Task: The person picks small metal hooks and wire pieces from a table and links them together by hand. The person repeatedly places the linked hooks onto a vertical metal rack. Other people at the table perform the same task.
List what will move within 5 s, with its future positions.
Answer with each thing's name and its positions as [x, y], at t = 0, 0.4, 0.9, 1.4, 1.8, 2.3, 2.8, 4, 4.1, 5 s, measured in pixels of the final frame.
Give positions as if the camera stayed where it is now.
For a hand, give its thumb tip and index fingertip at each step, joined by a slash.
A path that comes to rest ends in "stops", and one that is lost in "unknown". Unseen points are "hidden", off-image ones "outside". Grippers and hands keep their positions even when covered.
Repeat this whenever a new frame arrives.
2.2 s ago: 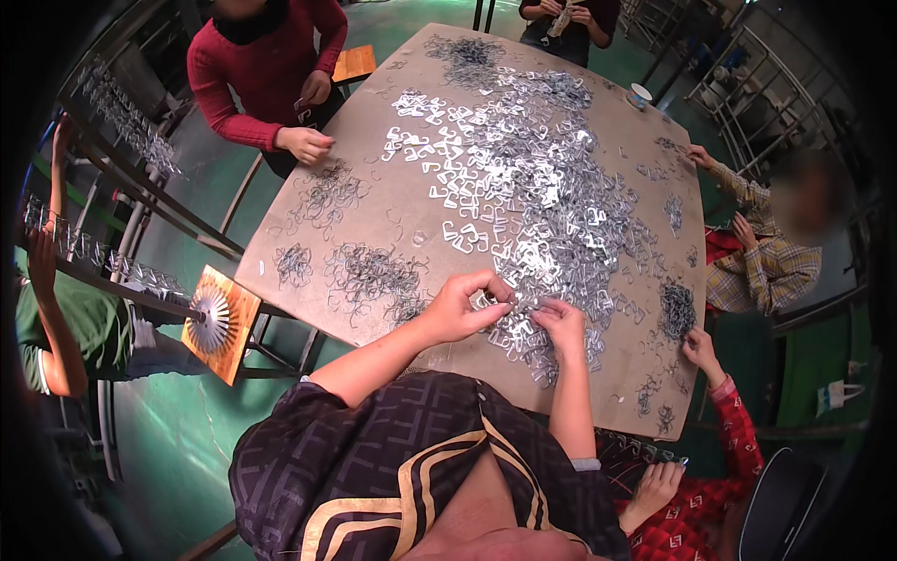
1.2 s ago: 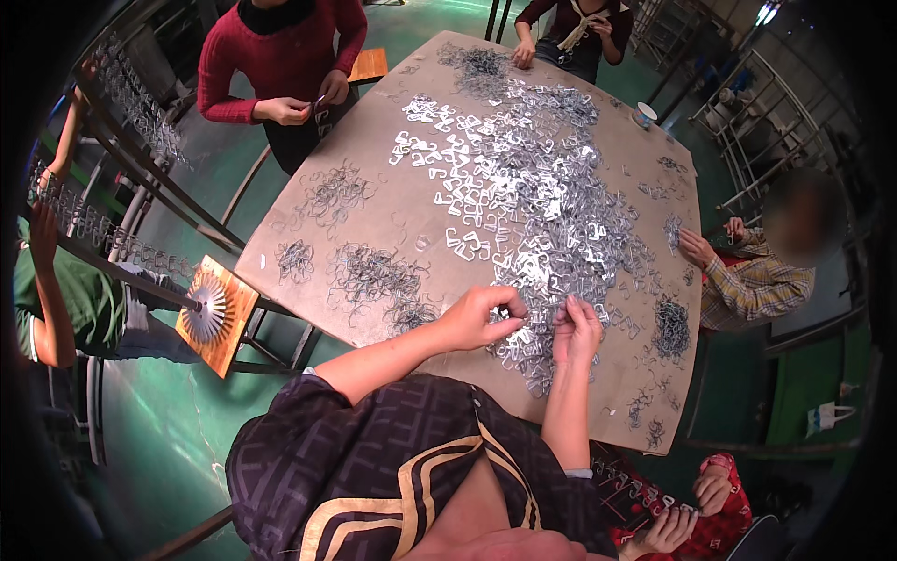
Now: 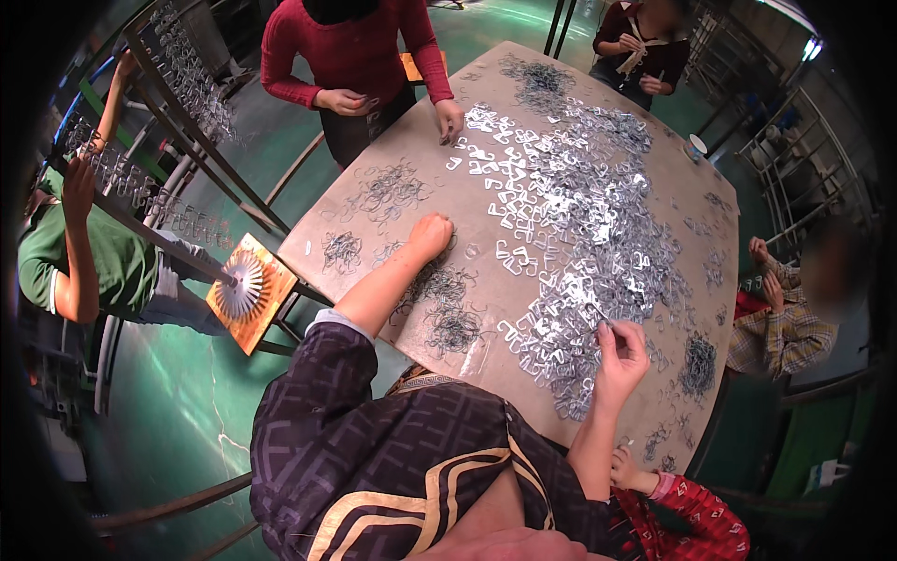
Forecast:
chain of linked metal hooks: [600, 318] [602, 317] [594, 372] [514, 449] [482, 455] [475, 433] [485, 436] [497, 419] [498, 419] [492, 427]
flat silver metal hook: hidden hidden hidden hidden hidden hidden [550, 393] [506, 410] [506, 412] hidden
left hand: [446, 231]/[444, 229] [480, 226]/[477, 227] [585, 373]/[586, 364] [512, 447]/[513, 443] [480, 457]/[481, 452] [475, 440]/[477, 435] [485, 441]/[488, 436] [494, 426]/[496, 420] [493, 429]/[495, 423] [500, 370]/[498, 367]
right hand: [601, 328]/[607, 324] [599, 328]/[608, 321] [584, 385]/[594, 375] [513, 458]/[523, 452] [546, 395]/[562, 390] [575, 390]/[581, 387] [549, 394]/[551, 390] [511, 423]/[514, 420] [511, 424]/[515, 422] [503, 434]/[506, 429]

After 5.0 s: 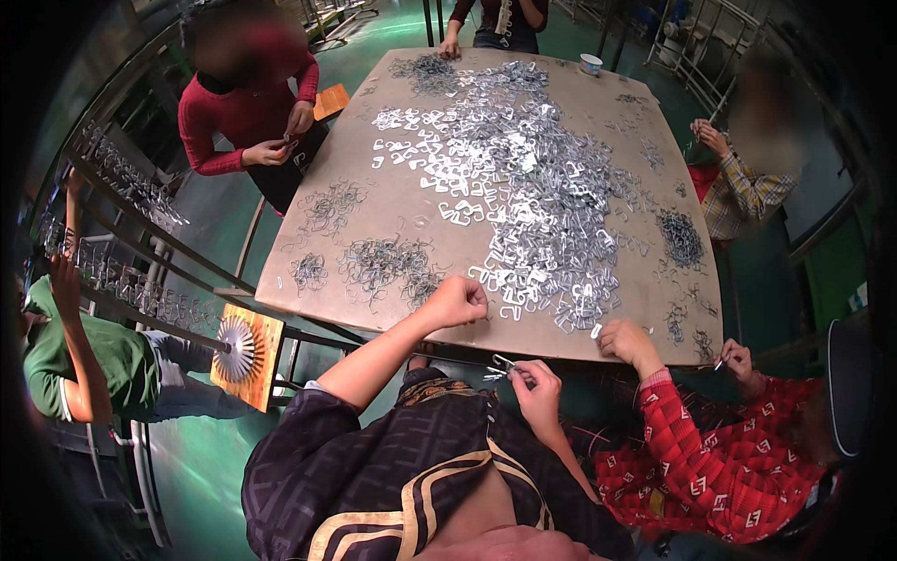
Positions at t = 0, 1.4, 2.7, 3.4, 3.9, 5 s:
chain of linked metal hooks: [502, 369] [492, 368] [481, 365] [494, 358] [484, 363] [490, 352]
flat silver metal hook: hidden hidden hidden hidden [521, 330] [490, 337]
left hand: [482, 311]/[480, 310] [500, 375]/[499, 366] [433, 333]/[430, 330] [488, 360]/[487, 359] stops
right hand: [515, 371]/[516, 365] [516, 321]/[521, 309] [495, 364]/[495, 356] [500, 367]/[507, 350] [514, 338]/[520, 326] [498, 347]/[501, 340]

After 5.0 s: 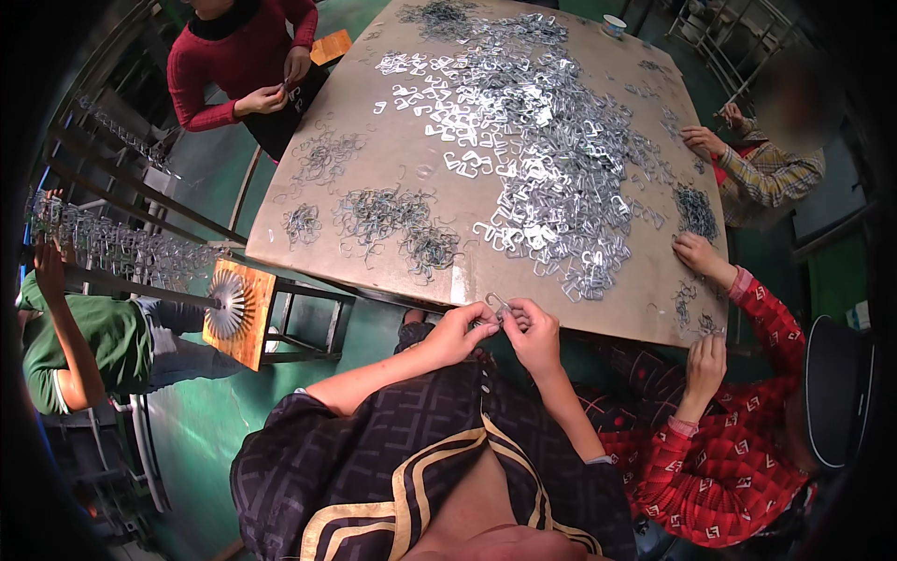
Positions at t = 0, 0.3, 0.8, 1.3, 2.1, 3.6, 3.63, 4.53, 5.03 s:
left hand: [494, 329]/[491, 325] [494, 330]/[491, 326] [442, 272]/[443, 264] [463, 268]/[462, 270] [500, 328]/[498, 321] [504, 339]/[499, 331] [504, 338]/[499, 331] [430, 237]/[440, 225] [456, 239]/[452, 240]
right hand: [504, 314]/[507, 307] [506, 317]/[509, 309] [506, 330]/[507, 323] [509, 332]/[510, 326] [505, 336]/[507, 328] [520, 324]/[519, 308] [519, 324]/[519, 308] [517, 335]/[518, 324] [509, 341]/[511, 327]

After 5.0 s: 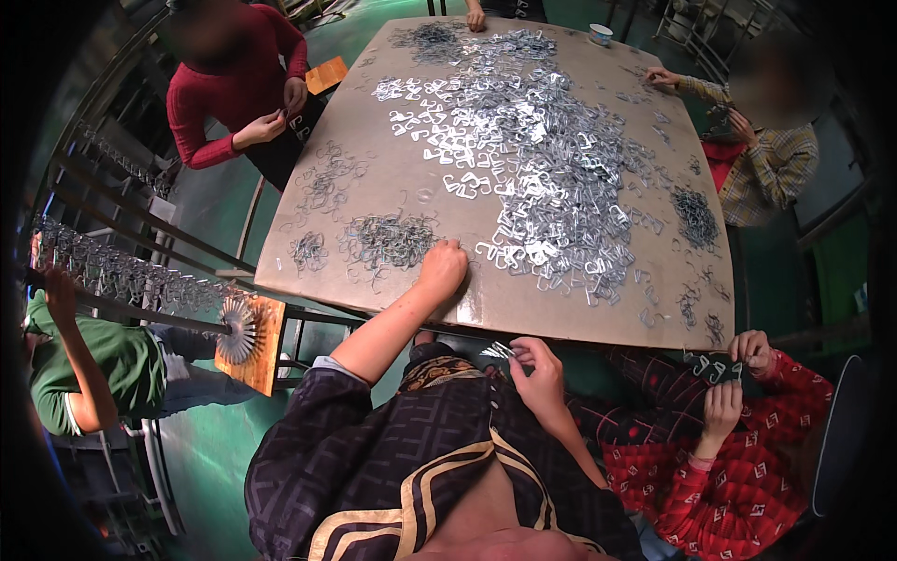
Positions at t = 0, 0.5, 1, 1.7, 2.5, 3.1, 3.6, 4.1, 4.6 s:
chain of linked metal hooks: [500, 352] [507, 351] [503, 345] [495, 369] [501, 366] [496, 366] [491, 356] [501, 328] [504, 335]
flat silver metal hook: hidden hidden hidden hidden hidden [530, 303] [536, 300] [507, 316] hidden
left hand: [458, 260]/[455, 261] [467, 270]/[464, 267] [504, 352]/[499, 344] [506, 375]/[505, 366] [508, 373]/[507, 365] [504, 370]/[502, 362] [502, 361]/[502, 352] [502, 344]/[501, 335] [480, 311]/[484, 305]
right hand: [514, 358]/[515, 343] [515, 358]/[522, 343] [509, 355]/[517, 337] [562, 301]/[567, 292] [552, 288]/[555, 282] [533, 313]/[535, 296] [538, 295]/[540, 294] [520, 324]/[517, 313] [523, 337]/[522, 326]

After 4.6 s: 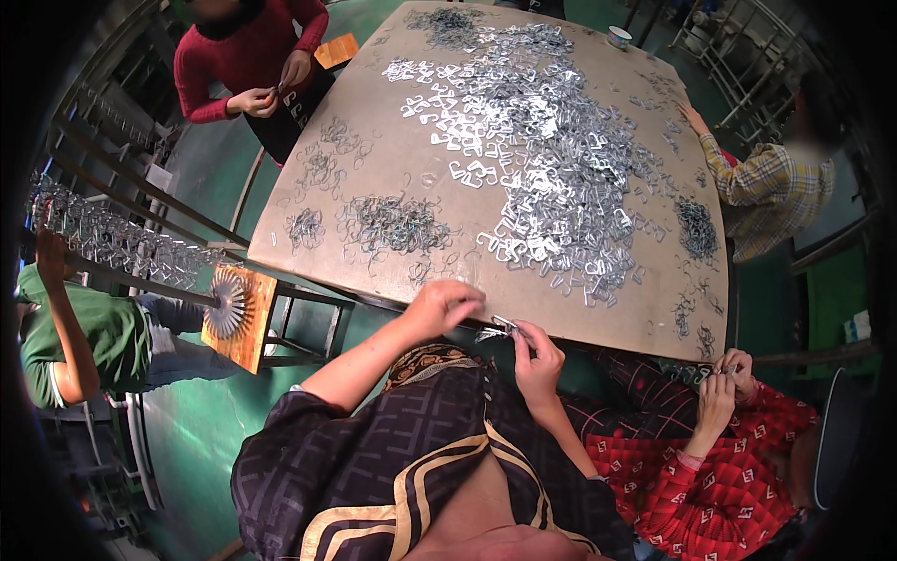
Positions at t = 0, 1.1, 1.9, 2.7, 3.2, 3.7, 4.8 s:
chain of linked metal hooks: [498, 330] [514, 328] [494, 347] [506, 352] [509, 347] [503, 349] [511, 332]
flat silver metal hook: hidden hidden hidden hidden [576, 294] [571, 296] [525, 313]
left hand: [475, 304]/[479, 298] [506, 337]/[502, 328] [501, 356]/[500, 348] [511, 364]/[511, 355] [514, 360]/[512, 352] [510, 360]/[511, 352] [513, 342]/[511, 332]
right hand: [517, 334]/[517, 323] [520, 341]/[529, 321] [546, 286]/[557, 275] [576, 298]/[575, 287] [575, 298]/[577, 287] [568, 308]/[578, 294] [528, 321]/[525, 322]

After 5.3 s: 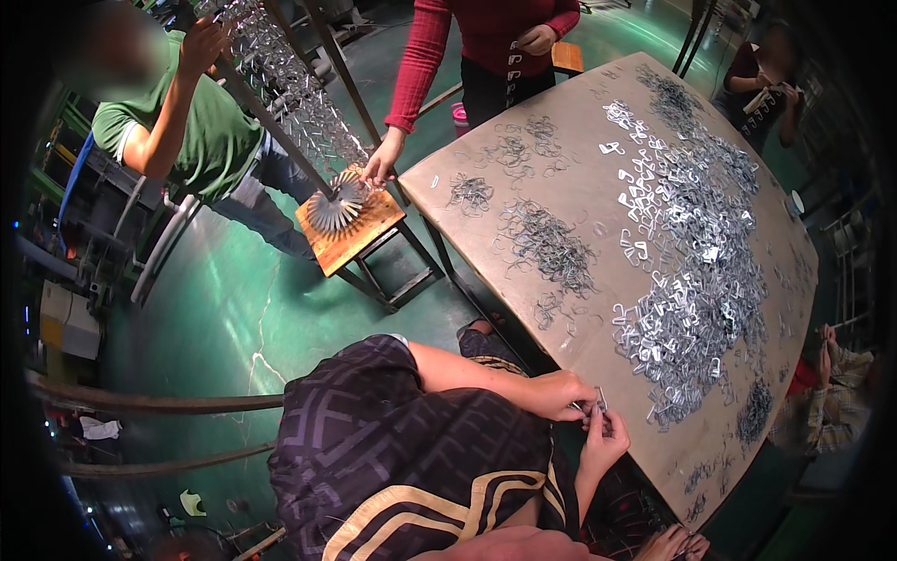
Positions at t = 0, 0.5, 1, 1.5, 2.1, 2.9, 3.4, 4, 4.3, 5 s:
chain of linked metal hooks: [580, 407] [585, 407] [580, 402] [581, 413] [589, 410] [590, 420] [583, 409] [588, 408] [593, 398] [600, 403]
flat silver metal hook: hidden hidden hidden hidden hidden hidden hidden [647, 404] [625, 389] [609, 405]
left hand: [577, 416]/[583, 408] [578, 419]/[582, 411] [570, 358]/[575, 353] [586, 288]/[583, 287] [609, 339]/[604, 342] [591, 422]/[593, 421] [585, 421]/[587, 420] [590, 418]/[591, 417] [597, 409]/[598, 405] [588, 325]/[595, 318]
right hand: [598, 409]/[599, 408] [601, 414]/[602, 413] [597, 420]/[602, 418] [591, 426]/[596, 423] [591, 420]/[596, 418] [633, 424]/[639, 424] [662, 403]/[669, 407] [647, 397]/[650, 400] [629, 398]/[631, 398] [608, 416]/[614, 419]

